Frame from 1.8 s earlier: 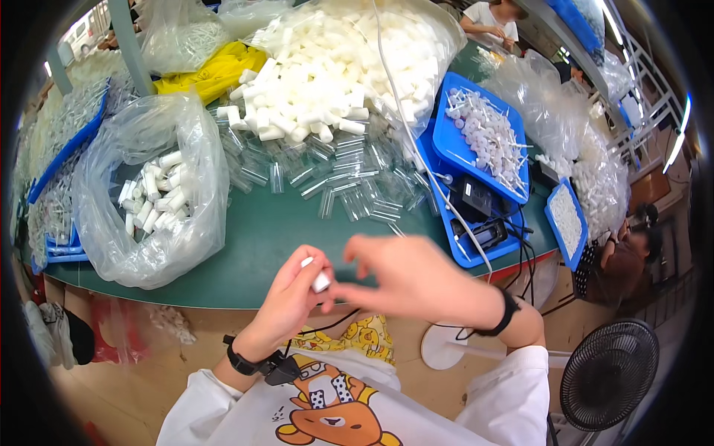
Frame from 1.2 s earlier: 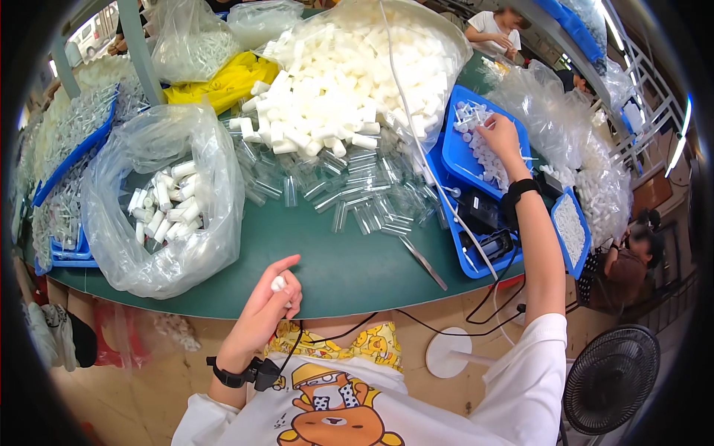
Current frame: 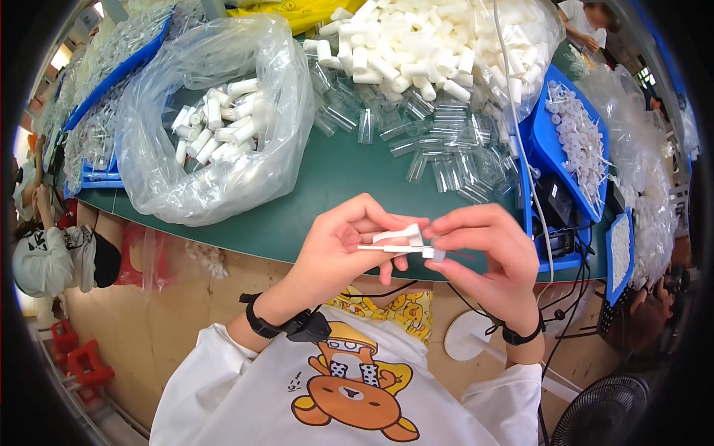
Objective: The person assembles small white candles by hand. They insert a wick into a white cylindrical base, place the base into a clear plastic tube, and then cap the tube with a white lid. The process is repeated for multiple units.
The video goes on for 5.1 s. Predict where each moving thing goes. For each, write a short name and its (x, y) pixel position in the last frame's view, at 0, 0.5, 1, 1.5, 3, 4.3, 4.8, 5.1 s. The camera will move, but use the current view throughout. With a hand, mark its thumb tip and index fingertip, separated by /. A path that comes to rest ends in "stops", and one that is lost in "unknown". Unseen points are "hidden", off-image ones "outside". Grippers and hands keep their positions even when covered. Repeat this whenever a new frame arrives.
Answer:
white foam cylinder: (398, 236) (404, 235) (413, 239) (413, 252) (489, 268) (466, 280) (460, 280) (458, 279)
wick with round cap and red wires: (422, 252) (427, 238) (439, 243) (438, 255) (510, 269) (489, 290) stops
clear plastic tube: (416, 167) (416, 167) (416, 167) (416, 167) (413, 165) (417, 252) (422, 271) (431, 267)
left hand: (398, 242)/(395, 232) (384, 232)/(412, 223) (404, 248)/(424, 227) (412, 261)/(421, 240) (417, 202)/(416, 183) (405, 266)/(422, 239) (417, 294)/(429, 262) (419, 283)/(432, 256)
right hand: (436, 263)/(440, 242) (433, 248)/(434, 231) (434, 258)/(441, 230) (429, 274)/(437, 238) (491, 276)/(487, 253) (451, 293)/(469, 272) (449, 291)/(462, 273) (447, 289)/(461, 273)

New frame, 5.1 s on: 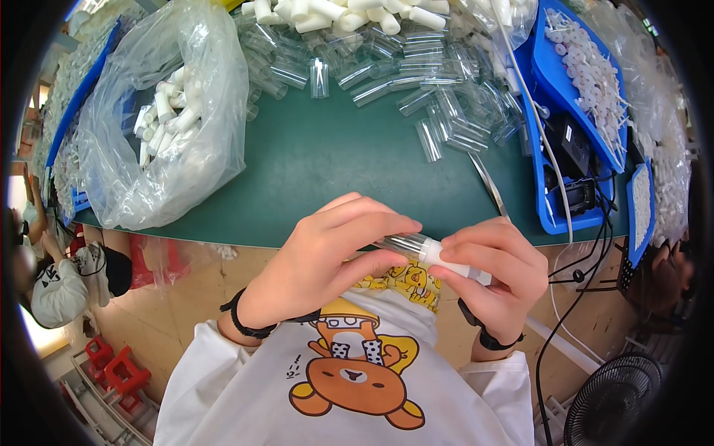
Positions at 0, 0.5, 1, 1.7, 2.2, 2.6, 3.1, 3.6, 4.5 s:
white foam cylinder: (445, 258) (444, 262) (444, 276) (429, 279) (415, 282) (414, 279) (406, 270) (403, 275) (396, 269)
wick with round cap and red wires: (480, 274) (473, 270) (473, 281) (464, 291) (446, 289) (442, 275) (418, 247) (413, 252) (404, 241)
clear plastic tube: (407, 244) (398, 256) (399, 271) (399, 278) (403, 281) (412, 280) (409, 274) (404, 279) (399, 270)
left hand: (398, 262)/(411, 228) (399, 279)/(413, 240) (405, 290)/(417, 252) (405, 292)/(419, 259) (407, 300)/(423, 266) (415, 293)/(421, 263) (402, 235)/(420, 280) (401, 259)/(425, 280) (408, 245)/(403, 288)
right hand: (433, 270)/(447, 252) (426, 276)/(443, 253) (429, 293)/(449, 261) (431, 294)/(441, 274) (413, 314)/(429, 276) (422, 305)/(429, 243) (446, 251)/(384, 207) (434, 250)/(353, 243) (461, 245)/(366, 218)

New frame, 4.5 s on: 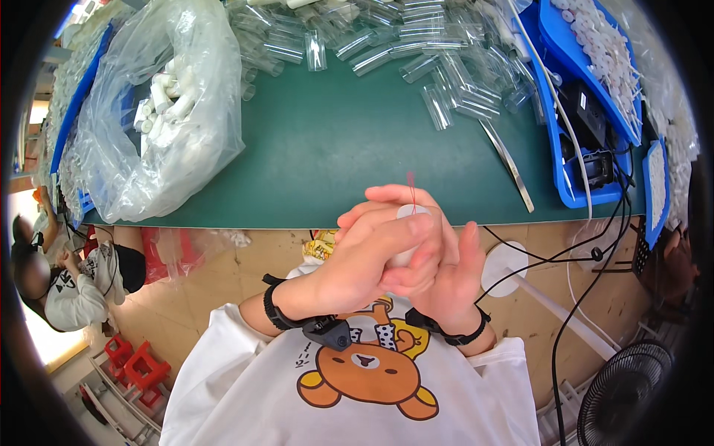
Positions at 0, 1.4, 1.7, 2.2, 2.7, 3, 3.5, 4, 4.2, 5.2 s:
white foam cylinder: (405, 245) (417, 259) (404, 257) (381, 247) (400, 268) (404, 255) (414, 251) (421, 248) (407, 249) (339, 262)
wick with round cap and red wires: (413, 214) (429, 231) (413, 221) (383, 215) (400, 239) (407, 237) (429, 225) (434, 219) (421, 228) (329, 245)
clear plastic tube: (405, 245) (417, 259) (404, 257) (381, 247) (400, 268) (404, 255) (414, 251) (421, 248) (407, 249) (339, 262)
left hand: (417, 219)/(414, 266) (391, 194)/(449, 256) (406, 215)/(420, 266) (386, 199)/(394, 251) (417, 232)/(418, 277) (428, 237)/(426, 271) (419, 212)/(448, 248) (411, 188)/(454, 243) (408, 196)/(436, 254) (340, 222)/(363, 261)
right hand: (477, 217)/(372, 191) (413, 274)/(433, 216) (370, 290)/(423, 214) (406, 299)/(441, 208) (364, 294)/(419, 244) (371, 295)/(431, 246) (380, 297)/(443, 223) (398, 314)/(475, 207) (389, 307)/(462, 207) (401, 314)/(482, 208)

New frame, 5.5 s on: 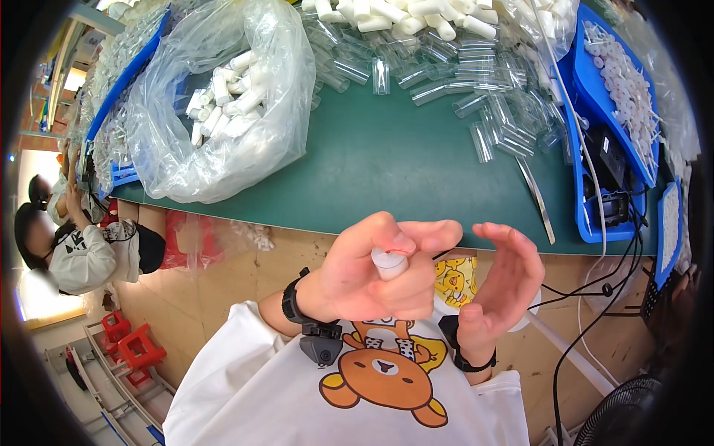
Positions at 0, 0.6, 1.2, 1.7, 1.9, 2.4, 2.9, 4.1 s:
white foam cylinder: (392, 269) (409, 265) (399, 270) (236, 65) stops
wick with round cap and red wires: (388, 256) (418, 245) (407, 255) hidden hidden hidden hidden hidden
clear plastic tube: (392, 269) (409, 265) (399, 270) (236, 65) stops
left hand: (402, 237)/(418, 251) (400, 211)/(438, 247) (382, 216)/(414, 235) (267, 109)/(303, 83) (430, 205)/(433, 178) (444, 243)/(454, 212) (441, 244)/(453, 212) (439, 239)/(451, 202)
right hand: (451, 309)/(514, 233) (386, 314)/(438, 234) (385, 301)/(415, 238) (423, 245)/(428, 211) (518, 173)/(527, 149) (627, 117)/(622, 109) (626, 124)/(629, 119) (478, 1)/(483, 3)

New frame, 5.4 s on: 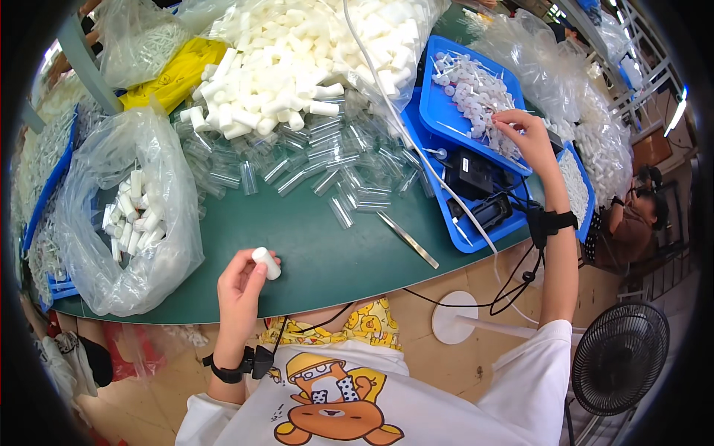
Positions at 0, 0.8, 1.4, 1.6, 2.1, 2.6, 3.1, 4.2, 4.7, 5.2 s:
white foam cylinder: (267, 263) (215, 211) stops
wick with round cap and red wires: hidden (442, 159) (356, 305) (357, 302) (355, 317) (345, 313) (334, 308) (349, 325) stops
thin white stick: hidden (461, 159) (371, 291) (394, 291) (404, 288) (404, 285) (381, 305) (381, 328) stops
left hand: (265, 264)/(269, 255) (319, 274)/(300, 234) (344, 302)/(360, 295) (347, 310)/(360, 299) (352, 328)/(358, 316) (345, 320)/(354, 312) (331, 314)/(335, 303) (327, 331)/(334, 322) (329, 328)/(336, 318) (329, 325)/(334, 321)
right hand: (499, 125)/(497, 119) (477, 136)/(459, 128) (372, 284)/(362, 275) (417, 278)/(406, 265) (437, 287)/(432, 261) (422, 275)/(425, 260) (382, 312)/(387, 297) (389, 334)/(387, 319) (387, 332)/(386, 318) (381, 335)/(387, 322)

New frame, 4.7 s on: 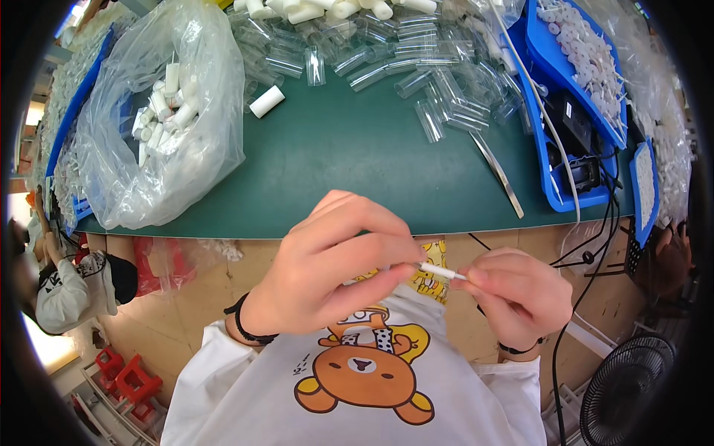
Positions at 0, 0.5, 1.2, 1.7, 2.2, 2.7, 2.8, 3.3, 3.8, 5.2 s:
wick with round cap and red wires: (426, 268) (428, 271) (394, 268) (406, 278) (409, 283) (407, 250) (403, 241) (395, 215) (396, 214) (409, 230)
thin white stick: (462, 278) (463, 282) (430, 276) (522, 315) (458, 321) (449, 268) (446, 252) (436, 219) (437, 216) (434, 237)
left hand: (394, 267)/(409, 256) (395, 264)/(406, 261) (413, 293)/(397, 250) (414, 299)/(405, 254) (408, 304)/(406, 268) (393, 256)/(408, 232) (389, 246)/(403, 221) (395, 223)/(396, 198) (397, 223)/(395, 196) (397, 226)/(408, 217)
right hand: (463, 286)/(473, 270) (455, 290)/(472, 275) (437, 281)/(434, 269) (469, 313)/(499, 297) (402, 309)/(430, 300) (416, 266)/(428, 249) (413, 257)/(425, 240) (438, 249)/(483, 215) (434, 249)/(467, 217) (448, 241)/(447, 246)

